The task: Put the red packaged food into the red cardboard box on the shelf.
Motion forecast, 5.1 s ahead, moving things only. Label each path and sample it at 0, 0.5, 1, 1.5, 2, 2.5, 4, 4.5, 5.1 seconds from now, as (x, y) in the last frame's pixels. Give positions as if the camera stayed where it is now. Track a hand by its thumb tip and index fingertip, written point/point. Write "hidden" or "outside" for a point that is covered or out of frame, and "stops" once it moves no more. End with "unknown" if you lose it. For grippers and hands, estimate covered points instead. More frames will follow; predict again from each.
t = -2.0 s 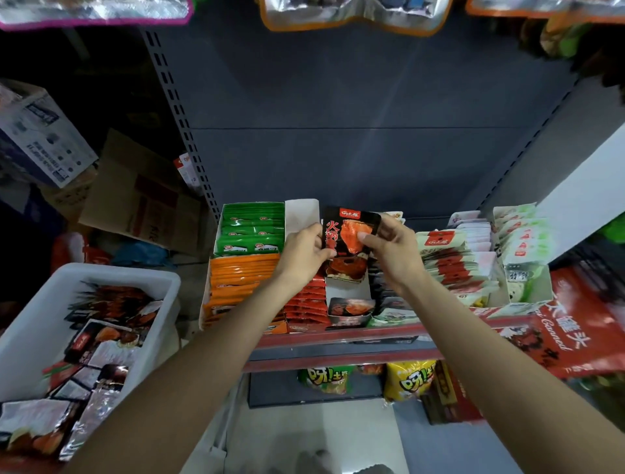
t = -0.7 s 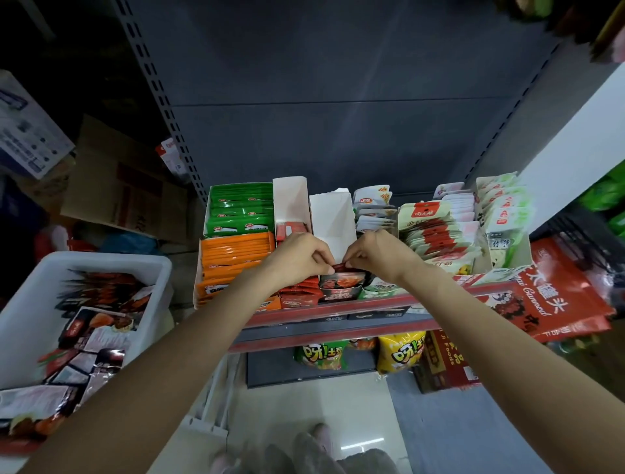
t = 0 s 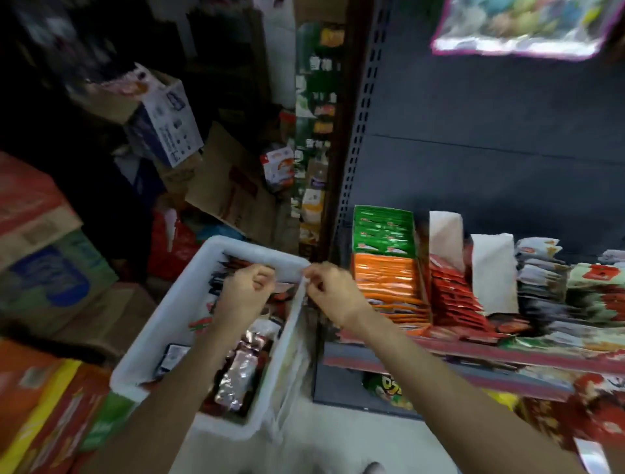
black and orange snack packets: (234, 267) (234, 267) (234, 274) (231, 258) (279, 254) (424, 269) (497, 284) (494, 308) hidden
left hand: (273, 280)/(275, 279) (209, 302)/(206, 274) (212, 290)/(213, 286) (193, 246)/(210, 259) (254, 257)/(252, 238) (424, 286)/(416, 258) (500, 291)/(491, 276) (499, 303)/(497, 293) (455, 271)/(460, 268)
right hand: (311, 283)/(303, 275) (244, 292)/(260, 260) (259, 269)/(253, 261) (262, 265)/(252, 258) (303, 253)/(306, 245) (437, 259)/(426, 248) (519, 297)/(513, 287) (512, 302)/(504, 299) (479, 275)/(468, 268)

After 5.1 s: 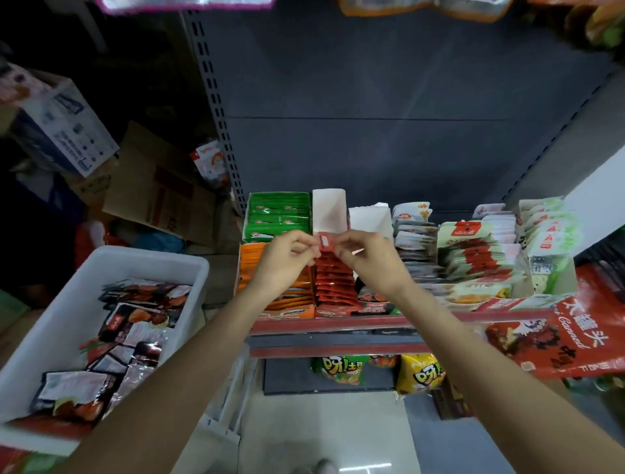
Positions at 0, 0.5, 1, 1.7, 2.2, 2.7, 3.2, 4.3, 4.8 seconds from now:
black and orange snack packets: (145, 292) (145, 292) (137, 290) (129, 261) (239, 229) (366, 215) (383, 218) (379, 245) (377, 272)
left hand: (316, 248)/(320, 245) (116, 303)/(124, 299) (108, 307)/(121, 281) (115, 267)/(119, 259) (227, 254)/(231, 223) (354, 222)/(341, 210) (374, 226)/(365, 215) (364, 262)/(362, 244) (369, 257)/(372, 255)
right hand: (338, 249)/(330, 244) (148, 297)/(161, 293) (140, 283)/(142, 283) (148, 243)/(146, 238) (238, 215)/(228, 219) (378, 208)/(376, 198) (396, 231)/(396, 218) (400, 244)/(400, 243) (391, 255)/(382, 257)

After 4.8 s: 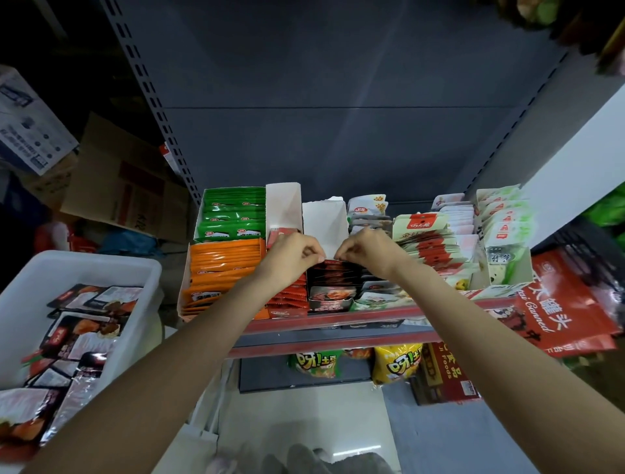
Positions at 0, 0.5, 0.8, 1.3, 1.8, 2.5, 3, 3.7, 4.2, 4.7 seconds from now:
black and orange snack packet: (83, 337) (83, 337) (83, 337) (83, 337) (67, 329) (36, 315) (6, 282) (74, 198) (181, 230) (202, 219)
black and orange snack packets: hidden hidden hidden hidden hidden (65, 327) (52, 310) (171, 245) (235, 239) (252, 233)
left hand: (322, 255)/(325, 254) (234, 246)/(237, 241) (81, 303)/(82, 309) (36, 341)/(43, 322) (52, 342)/(49, 342) outside/(2, 324) outside (63, 216)/(64, 207) (163, 236)/(174, 219) (184, 228)/(183, 227)
right hand: (345, 253)/(336, 255) (264, 245)/(256, 240) (112, 301)/(111, 295) (77, 340)/(115, 283) (73, 337)/(93, 306) (66, 311)/(71, 304) (45, 283)/(53, 276) (181, 236)/(188, 226) (241, 221)/(238, 219) (246, 214)/(248, 202)

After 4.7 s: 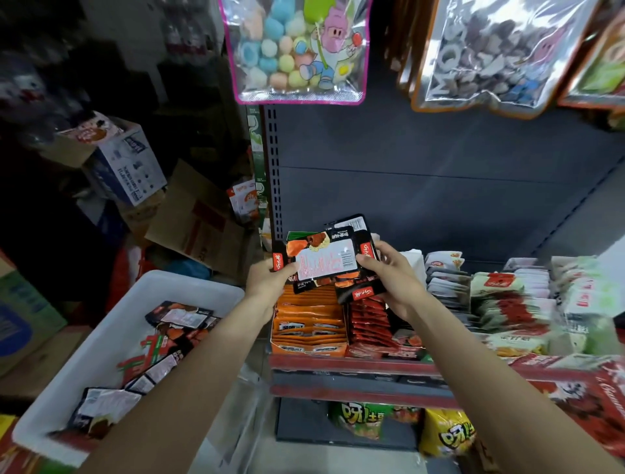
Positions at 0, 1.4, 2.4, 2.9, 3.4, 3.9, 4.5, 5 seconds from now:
black and orange snack packet: (317, 257) (324, 248) (294, 238) (314, 237) (330, 239) (418, 247) (423, 275) (409, 294)
black and orange snack packets: (357, 274) (320, 290) (347, 266) (342, 255) (359, 258) (421, 251) (427, 277) (413, 295)
left hand: (296, 263)/(295, 262) (312, 251)/(319, 230) (284, 240)/(286, 231) (300, 247)/(304, 230) (318, 246)/(313, 229) (405, 260)/(397, 238) (410, 273)/(403, 258) (397, 287)/(398, 275)
right hand: (355, 257)/(355, 247) (330, 277)/(325, 253) (355, 261)/(356, 242) (357, 234)/(359, 235) (355, 224)/(359, 234) (424, 250)/(424, 237) (424, 286)/(426, 266) (413, 301)/(410, 289)

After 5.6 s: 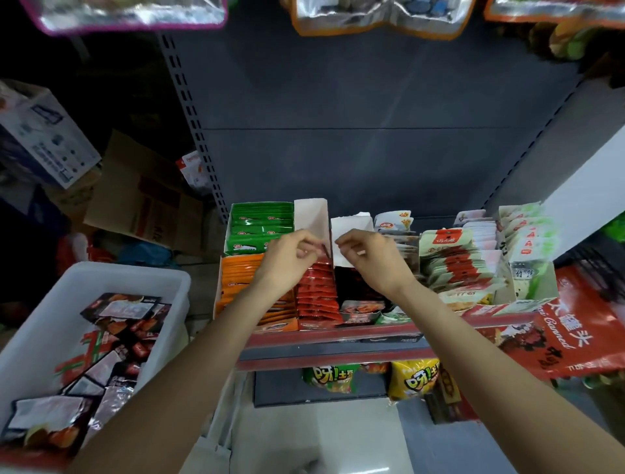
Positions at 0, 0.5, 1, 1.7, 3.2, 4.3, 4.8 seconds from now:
black and orange snack packets: (124, 310) (124, 310) (114, 309) (86, 296) (327, 230) (360, 242) (354, 266)
left hand: (317, 250)/(321, 243) (85, 321)/(86, 312) (74, 339)/(84, 326) (81, 294)/(96, 298) (320, 234)/(302, 247) (348, 246)/(344, 229) (345, 258)/(347, 249)
right hand: (345, 247)/(337, 242) (137, 307)/(138, 291) (116, 332)/(140, 294) (98, 310)/(96, 308) (336, 229)/(331, 231) (368, 243)/(365, 229) (363, 256)/(357, 251)

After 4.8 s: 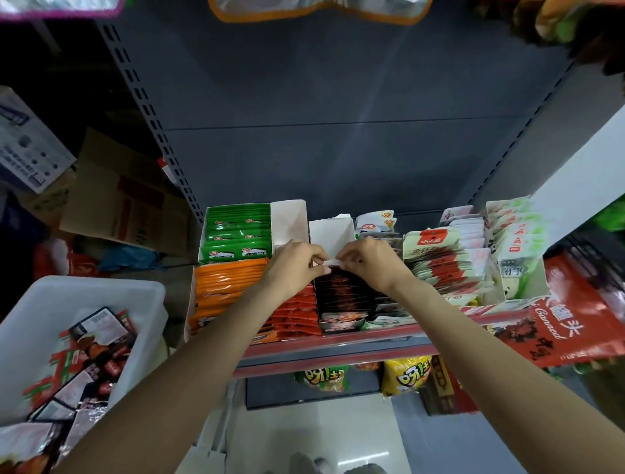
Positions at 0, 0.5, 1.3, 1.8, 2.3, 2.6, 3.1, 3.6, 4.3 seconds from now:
black and orange snack packet: (101, 330) (101, 330) (100, 330) (112, 312) (88, 280) (122, 260) (254, 204) (322, 215) (336, 268)
red snack packet: hidden hidden (63, 362) (58, 337) outside (63, 268) (213, 238) (259, 232) (270, 237)
red snack packet: hidden hidden hidden (56, 339) outside (62, 272) (206, 242) (253, 236) (263, 239)
left hand: (326, 266)/(327, 255) (158, 284)/(160, 282) (60, 376)/(66, 344) (59, 345)/(61, 336) outside (64, 293)/(56, 298) (203, 227)/(208, 229) (255, 223)/(246, 214) (265, 225)/(257, 218)
right hand: (344, 262)/(338, 256) (185, 288)/(176, 281) (83, 367)/(109, 325) (106, 324)/(117, 320) (82, 283)/(69, 277) (87, 273)/(102, 260) (222, 253)/(235, 211) (333, 232)/(344, 225) (336, 268)/(328, 255)

